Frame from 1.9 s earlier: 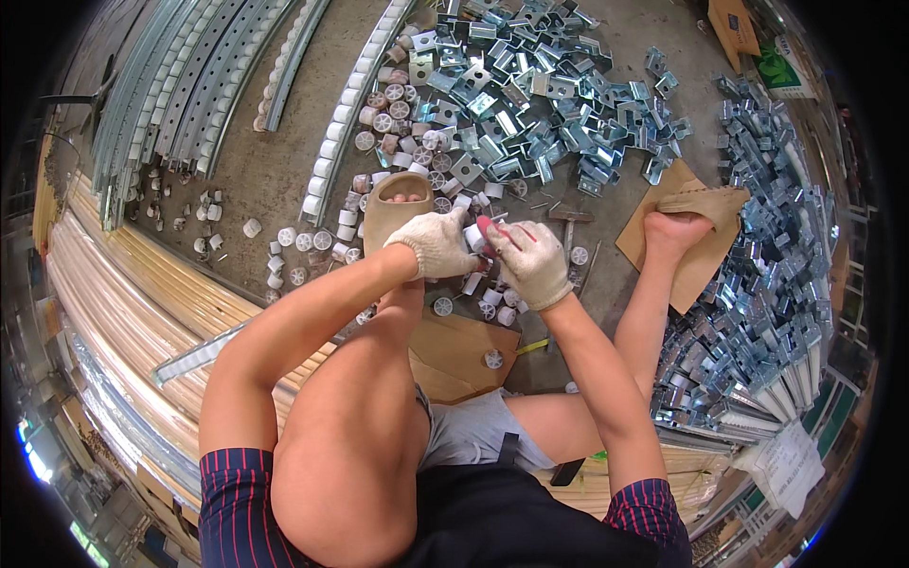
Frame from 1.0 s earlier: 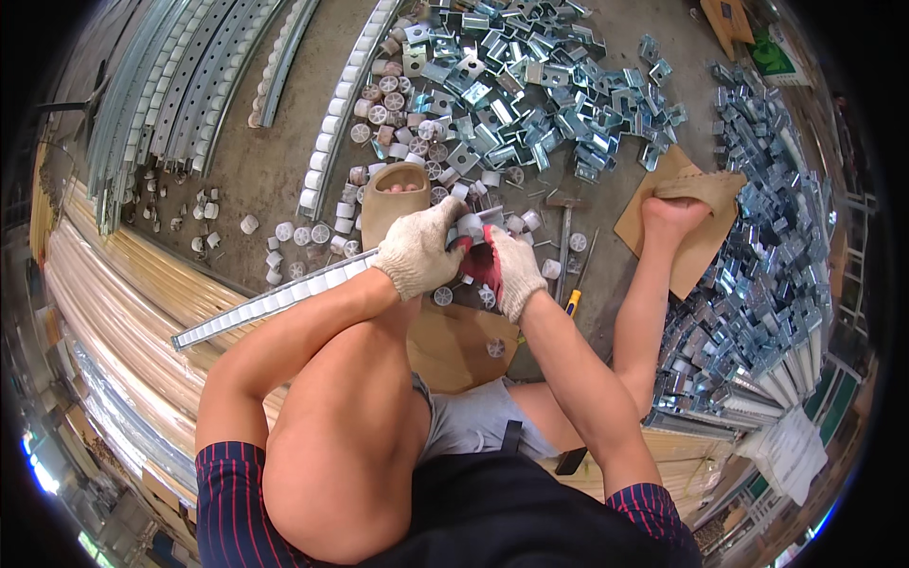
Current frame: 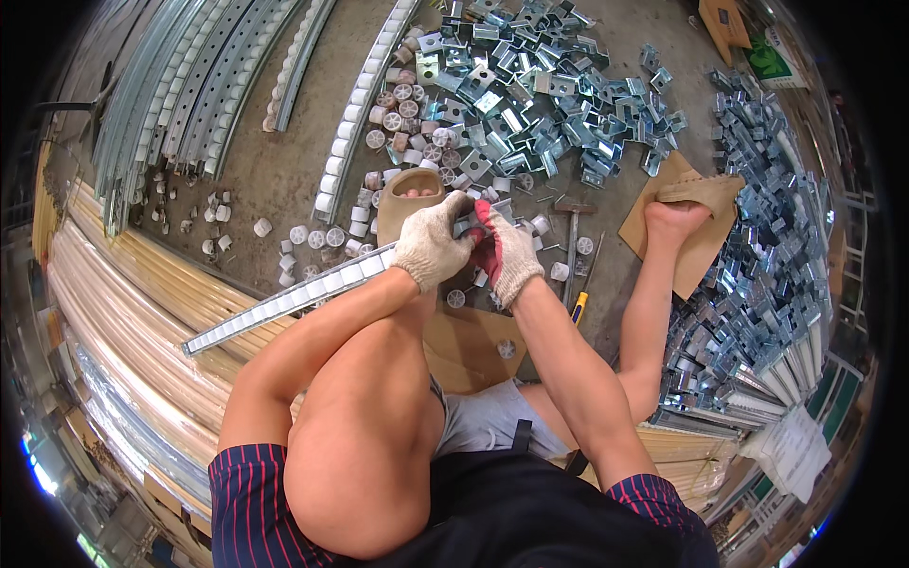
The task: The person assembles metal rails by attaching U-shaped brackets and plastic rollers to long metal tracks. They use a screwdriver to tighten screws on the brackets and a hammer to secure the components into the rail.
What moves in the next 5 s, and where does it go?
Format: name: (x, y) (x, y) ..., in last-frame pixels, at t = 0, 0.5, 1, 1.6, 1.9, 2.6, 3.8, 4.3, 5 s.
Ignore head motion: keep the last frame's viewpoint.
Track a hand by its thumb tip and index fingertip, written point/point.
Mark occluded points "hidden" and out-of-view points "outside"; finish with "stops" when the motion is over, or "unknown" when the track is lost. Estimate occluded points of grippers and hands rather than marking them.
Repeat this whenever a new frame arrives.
metal rail with white rollers: (347, 277) (345, 274) (355, 269) (352, 269) (351, 269) (347, 269) (381, 307) (388, 302) (390, 302)
yellow-handled screwdriver: (585, 288) (585, 288) (586, 292) (554, 271) (533, 270) (533, 259) (544, 233) (560, 255) (523, 265)
left hand: (476, 232)/(473, 208) (474, 229)/(470, 203) (473, 237)/(472, 205) (476, 242)/(479, 204) (474, 242)/(478, 204) (475, 240)/(482, 199) (474, 243)/(466, 192) (472, 252)/(458, 208) (460, 233)/(448, 214)
right hand: (481, 202)/(477, 207) (477, 204)/(474, 211) (578, 306)/(596, 302) (560, 288)/(563, 271) (535, 284)/(547, 278) (536, 274)/(550, 267) (549, 241)/(555, 243) (572, 266)/(578, 259) (525, 291)/(537, 281)

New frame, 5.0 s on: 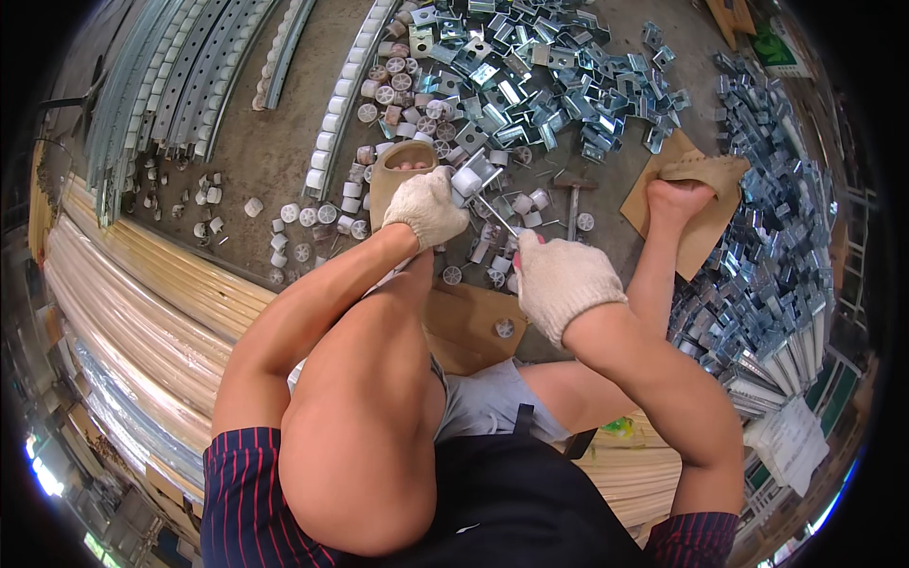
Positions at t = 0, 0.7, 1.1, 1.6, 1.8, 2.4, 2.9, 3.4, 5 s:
metal rail with white rollers: (384, 281) (386, 278) (386, 272) (384, 259) (395, 250) (393, 254) (390, 253) (385, 256) (379, 280)
yellow-handled screwdriver: (520, 239) (524, 221) (517, 249) (532, 228) (527, 232) (516, 223) (506, 234) (551, 256) (510, 213)
left hand: (455, 208)/(443, 190) (459, 207)/(440, 187) (453, 202)/(436, 176) (482, 141)/(457, 171) (499, 152)/(449, 164) (508, 147)/(458, 162) (511, 153)/(459, 163) (497, 152)/(469, 156) (462, 209)/(450, 186)
right hand: (523, 267)/(535, 257) (538, 252)/(545, 239) (521, 263)/(532, 250) (539, 247)/(547, 237) (536, 251)/(543, 244) (527, 254)/(528, 246) (508, 271)/(511, 264) (565, 281)/(565, 260) (503, 210)/(509, 217)

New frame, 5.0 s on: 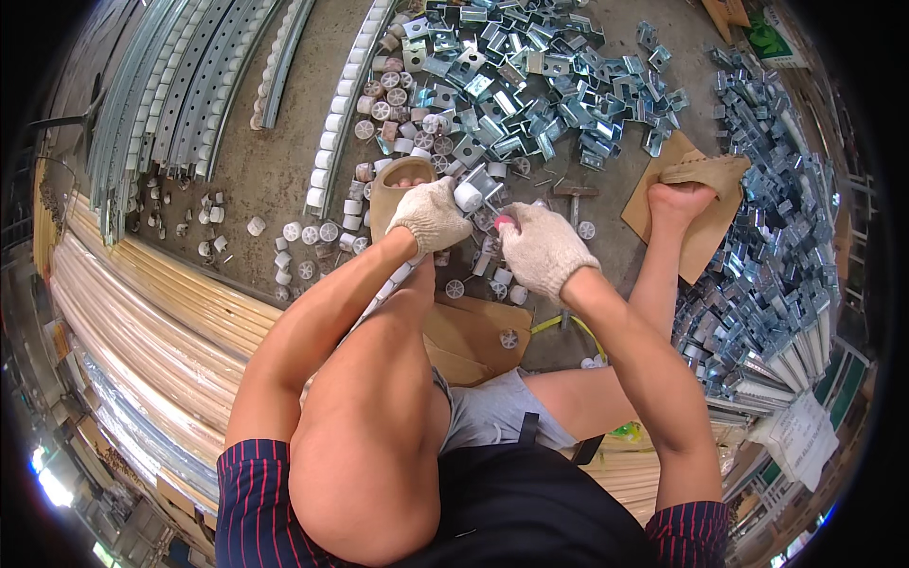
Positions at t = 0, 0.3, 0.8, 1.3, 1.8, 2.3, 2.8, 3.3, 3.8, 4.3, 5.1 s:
metal rail with white rollers: (384, 294) (388, 294) (371, 292) (373, 301) (387, 299) (390, 294) (381, 299) (400, 289) (397, 295) (405, 287) (395, 289)
yellow-handled screwdriver: (511, 226) (530, 228) (544, 239) (550, 240) (523, 227) (522, 233) (542, 215) (516, 199) (519, 212) (521, 223) (513, 198)
left hand: (464, 222)/(452, 198) (475, 220)/(456, 199) (463, 235)/(440, 193) (456, 238)/(437, 202) (464, 230)/(448, 217) (459, 225)/(443, 211) (483, 229)/(450, 203) (474, 222)/(450, 199) (466, 219)/(450, 200) (465, 221)/(455, 204) (475, 223)/(461, 207)
right hand: (503, 223)/(510, 230) (531, 236)/(544, 237) (552, 254)/(563, 245) (566, 260)/(574, 247) (534, 251)/(530, 230) (538, 266)/(521, 229) (567, 239)/(554, 217) (541, 229)/(528, 213) (519, 214)/(512, 201) (540, 251)/(530, 224) (541, 217)/(533, 210)

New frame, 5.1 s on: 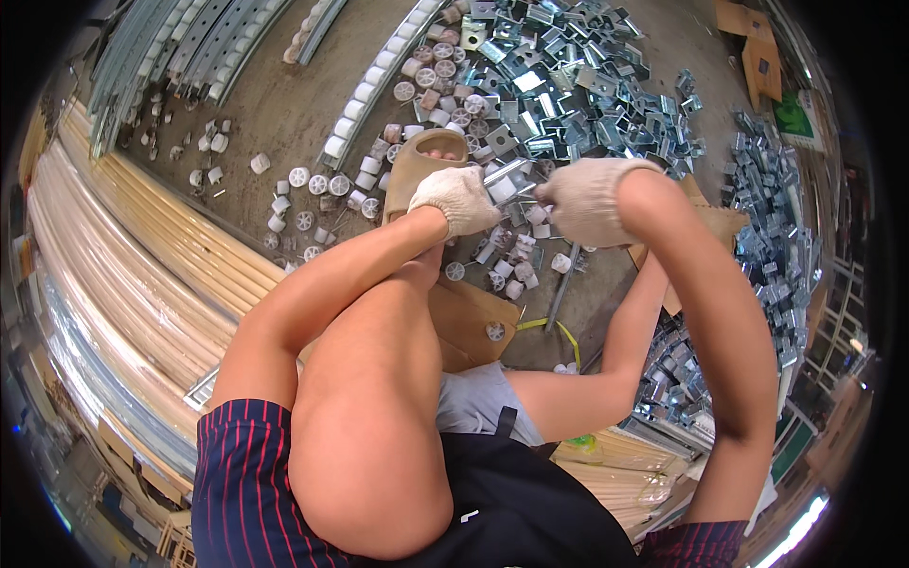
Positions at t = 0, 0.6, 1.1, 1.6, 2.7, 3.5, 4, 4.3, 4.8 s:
metal rail with white rollers: (395, 260) (395, 267) (395, 266) (403, 261) (400, 263) (392, 249) (383, 246) (385, 242) (392, 251)
yellow-handled screwdriver: (547, 195) (542, 192) (540, 213) (555, 212) (536, 222) (499, 244) (470, 238) (482, 236) (562, 255)
left hand: (492, 210)/(477, 191) (493, 213)/(475, 190) (487, 209)/(478, 191) (492, 205)/(477, 188) (484, 209)/(473, 192) (499, 192)/(463, 179) (500, 172)/(446, 169) (493, 169)/(452, 175) (482, 197)/(461, 182)
right hand: (573, 218)/(559, 210) (568, 211)/(554, 205) (560, 248)/(552, 233) (566, 229)/(556, 215) (539, 234)/(532, 220) (492, 250)/(508, 220) (463, 238)/(484, 211) (482, 239)/(494, 210) (569, 279)/(567, 248)

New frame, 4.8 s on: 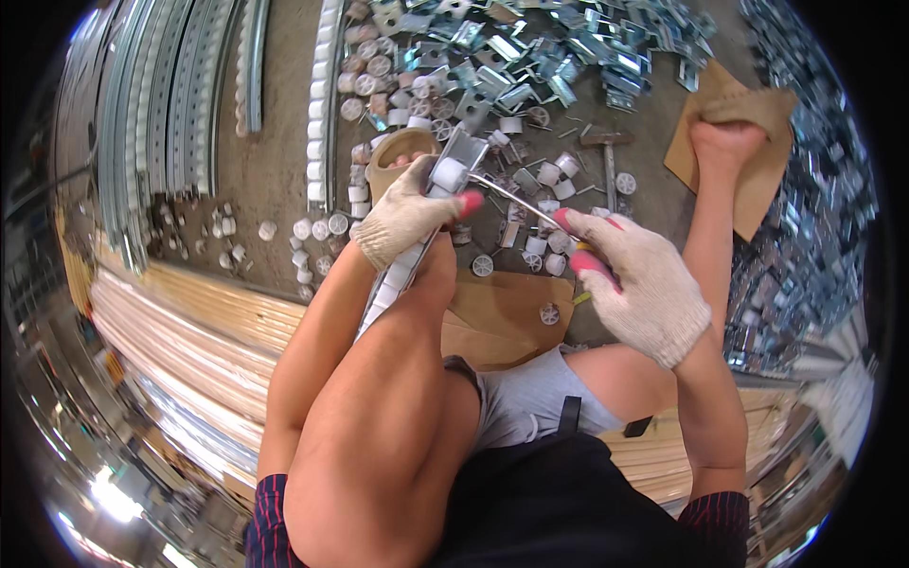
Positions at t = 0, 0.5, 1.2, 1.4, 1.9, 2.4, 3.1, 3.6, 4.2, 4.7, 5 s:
metal rail with white rollers: (396, 277) (398, 296) (407, 288) (413, 288) (415, 288) (417, 286) (417, 291) (418, 291) (415, 286) stops
yellow-handled screwdriver: (565, 231) (547, 182) (502, 174) (490, 172) (463, 170) (538, 208) (479, 163) (513, 200) (529, 209) (531, 207) (502, 199)
left hand: (465, 187)/(448, 174) (478, 197)/(449, 171) (482, 195)/(463, 174) (481, 196)/(450, 173) (461, 198)/(451, 176) stops
right hand: (582, 259)/(570, 220) (578, 201)/(562, 167) (531, 228)/(492, 201) (513, 175)/(517, 165) (491, 190)/(497, 181) (557, 231)/(548, 206) (518, 190)/(503, 174) (527, 221)/(537, 211) (539, 227)/(537, 212) (550, 232)/(545, 219) (542, 235)/(529, 217)

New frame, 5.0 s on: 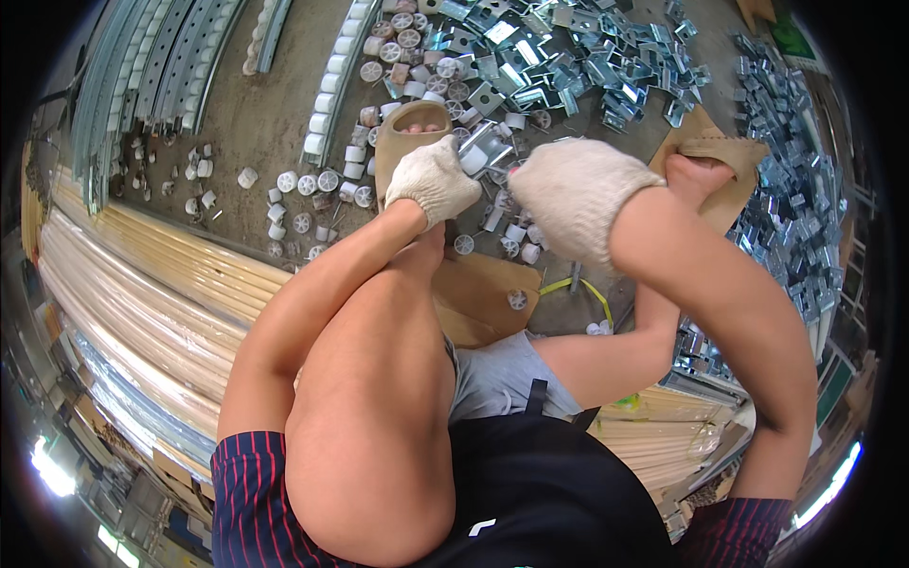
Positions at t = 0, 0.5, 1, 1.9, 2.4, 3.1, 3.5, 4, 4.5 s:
metal rail with white rollers: (396, 253) (395, 256) (401, 252) (388, 260) (370, 260) (389, 246) (379, 252) (382, 252) (303, 291)
yellow-handled screwdriver: (521, 176) (513, 157) (513, 213) (497, 236) (465, 254) (500, 252) (602, 249) (607, 241) (612, 233)
left hand: (466, 178)/(456, 160) (469, 175)/(458, 157) (465, 173)/(460, 155) (479, 178)/(454, 153) (501, 165)/(441, 144) (450, 153)/(444, 133) (472, 175)/(440, 145) (478, 182)/(448, 154) (484, 196)/(465, 177)
right hand: (553, 213)/(539, 197) (555, 169)/(545, 163) (535, 231)/(530, 207) (481, 240)/(478, 233) (444, 211)/(444, 210) (471, 218)/(466, 229) (608, 200)/(615, 195) (576, 152)/(579, 132) (572, 112)/(572, 85)

